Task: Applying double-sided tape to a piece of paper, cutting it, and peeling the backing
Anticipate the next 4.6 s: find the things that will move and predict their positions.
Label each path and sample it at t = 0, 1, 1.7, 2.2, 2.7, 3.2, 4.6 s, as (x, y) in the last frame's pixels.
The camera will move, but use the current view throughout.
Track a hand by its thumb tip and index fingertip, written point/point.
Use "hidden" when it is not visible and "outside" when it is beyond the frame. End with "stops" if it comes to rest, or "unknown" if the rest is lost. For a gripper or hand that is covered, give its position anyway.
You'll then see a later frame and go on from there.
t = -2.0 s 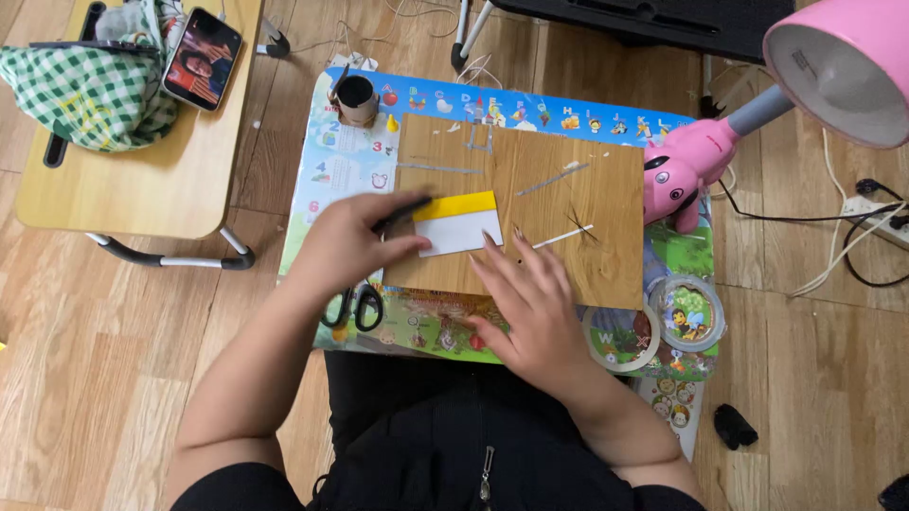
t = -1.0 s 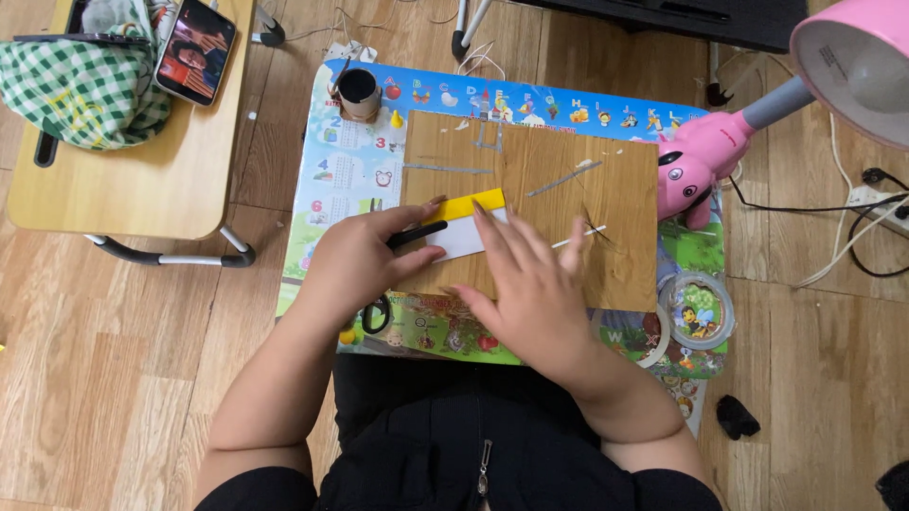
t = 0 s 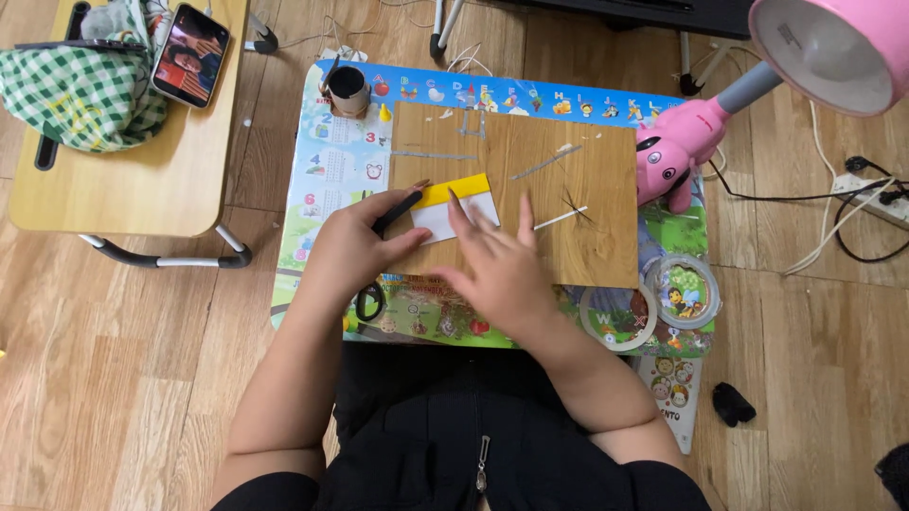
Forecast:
right hand: (426, 275)/(443, 207) (452, 250)/(474, 208) (461, 237)/(502, 203) (444, 255)/(456, 212) (439, 257)/(458, 187) (415, 263)/(447, 182) (422, 264)/(462, 192)

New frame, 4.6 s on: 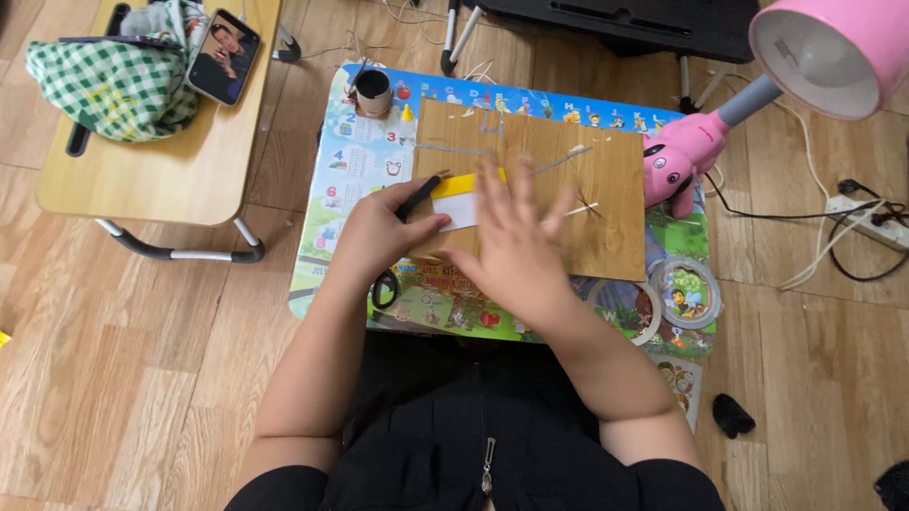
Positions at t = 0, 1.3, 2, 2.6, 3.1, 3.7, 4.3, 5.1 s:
black tweezers: (413, 200) (415, 201) (424, 201) (347, 214) (350, 243) (351, 252) stops
silver-grey tape roll: (685, 294) (685, 294) (685, 294) (685, 294) (685, 294) (739, 284) (565, 326) (525, 356)
left hand: (453, 218)/(437, 183) (457, 216)/(440, 177) (447, 222)/(438, 181) (349, 234)/(340, 192) (349, 259)/(352, 228) (395, 291)/(397, 279) (524, 327)/(517, 316) (489, 343)/(489, 336)
right hand: (443, 249)/(482, 183) (498, 222)/(530, 172) (476, 228)/(497, 188) (586, 381)/(573, 376) (709, 323)/(746, 310) (764, 305)/(767, 302) (616, 361)/(629, 284) (516, 337)/(521, 323)

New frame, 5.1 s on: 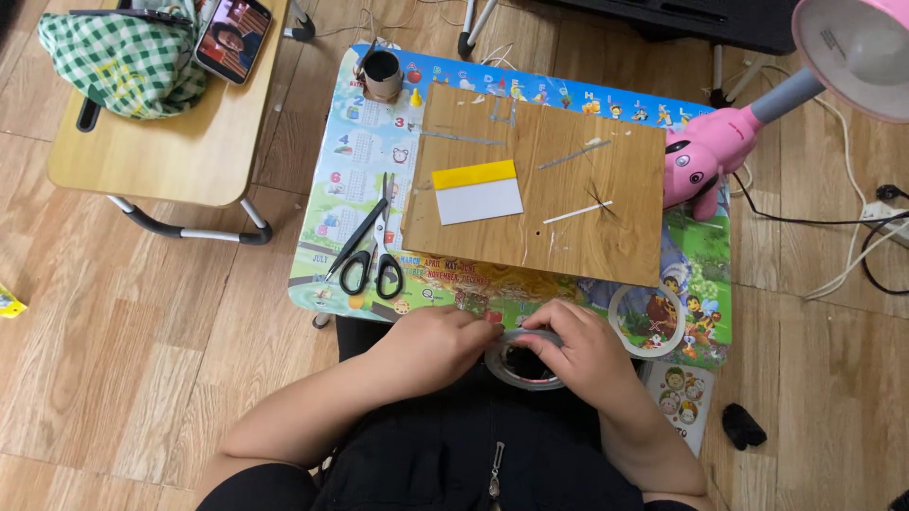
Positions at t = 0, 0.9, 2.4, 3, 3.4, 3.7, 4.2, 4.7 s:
silver-grey tape roll: (527, 359) (558, 362) (592, 171) stops
left hand: (490, 343)/(490, 336) (481, 403)/(472, 394) (426, 187)/(411, 197) (423, 188)/(422, 198) (422, 189)/(423, 198) (423, 187)/(420, 197) (419, 186)/(420, 198) (427, 188)/(399, 190)
right hand: (519, 339)/(525, 324) (549, 323)/(542, 322) (626, 217)/(651, 162) (622, 214)/(648, 165) (621, 215)/(648, 166) (617, 213)/(645, 163) stops

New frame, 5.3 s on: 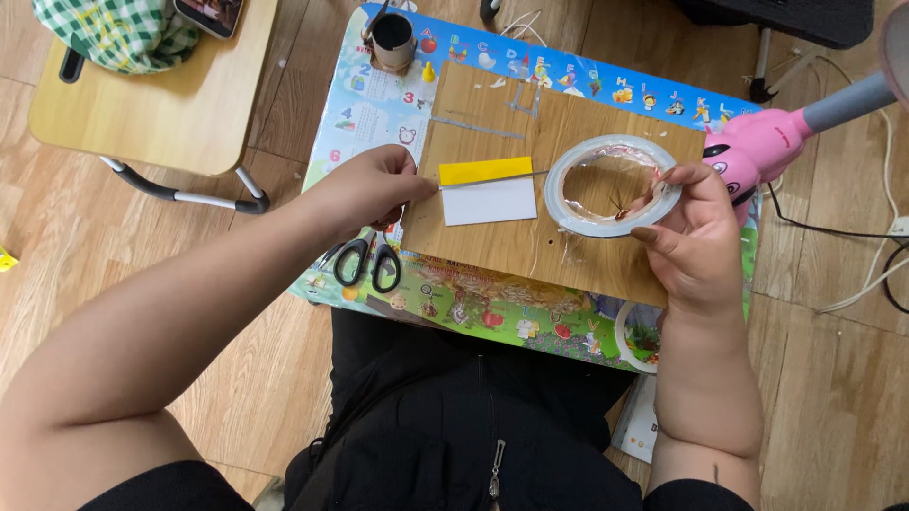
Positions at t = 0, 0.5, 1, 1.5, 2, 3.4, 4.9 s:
silver-grey tape roll: (612, 186) (612, 194) (611, 196) (631, 188) (606, 156) (596, 156) (589, 158)
left hand: (436, 183)/(403, 184) (462, 188)/(462, 148) (484, 226)/(493, 152) (545, 209)/(553, 192) (555, 171)/(536, 167) (478, 226)/(489, 159) (442, 183)/(484, 140)
right hand: (637, 234)/(675, 180) (632, 233)/(674, 187) (630, 229)/(672, 191) (628, 228)/(676, 166) (625, 166)/(635, 135) (622, 144)/(625, 143) (612, 147)/(616, 146)

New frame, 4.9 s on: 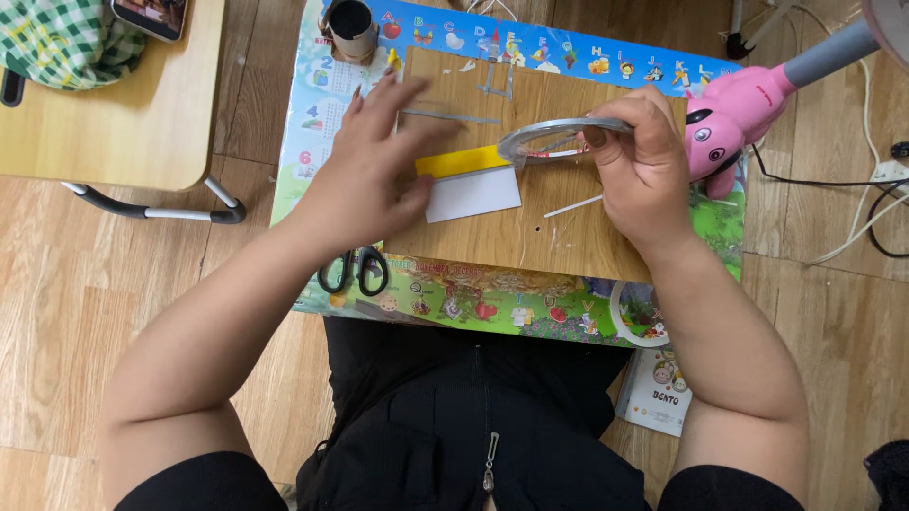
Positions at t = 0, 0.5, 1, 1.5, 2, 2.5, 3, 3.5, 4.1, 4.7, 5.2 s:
black-handled scissors: (354, 265) (354, 265) (354, 265) (354, 265) (354, 265) (354, 265) (354, 265) (354, 265) (364, 240) (368, 256) (299, 189)
left hand: (414, 180)/(453, 131) (474, 208)/(505, 169) (466, 205)/(478, 179) (446, 215)/(454, 179) (508, 233)/(508, 167) (510, 225)/(507, 167) (509, 225)/(521, 163) (517, 229)/(501, 164) (360, 271)/(340, 266) (356, 300)/(340, 276) (261, 227)/(274, 187)
right hand: (588, 126)/(591, 125) (588, 126)/(592, 123) (589, 128)/(593, 120) (590, 127)/(594, 121) (591, 128)/(594, 122) (598, 121)/(600, 114) (609, 118)/(608, 113) (603, 123)/(605, 114) (598, 126)/(606, 122) stops

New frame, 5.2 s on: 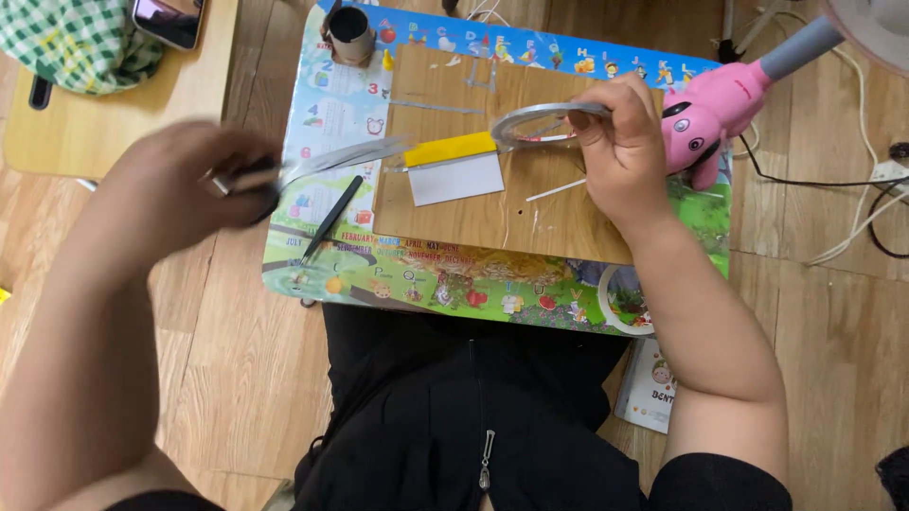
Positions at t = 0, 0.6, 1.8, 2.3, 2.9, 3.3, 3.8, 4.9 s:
silver-grey tape roll: (551, 124) (553, 128) (551, 126) (588, 108) (814, 175) (748, 183) stops
black-handled scissors: (295, 169) (436, 86) (453, 91) (462, 86) (337, 216) (380, 259) stops
left hand: (260, 205)/(273, 169) (379, 76)/(433, 51) (404, 69)/(451, 61) (401, 63)/(456, 44) (333, 244)/(321, 214) (381, 210)/(382, 183) (541, 246)/(524, 139) (504, 148)/(521, 68)
right hand: (576, 110)/(577, 107) (578, 114)/(580, 112) (578, 114)/(579, 109) (632, 102)/(627, 102) (845, 190)/(817, 164) (768, 168)/(760, 169) (760, 170)/(755, 173) (758, 168)/(756, 170)

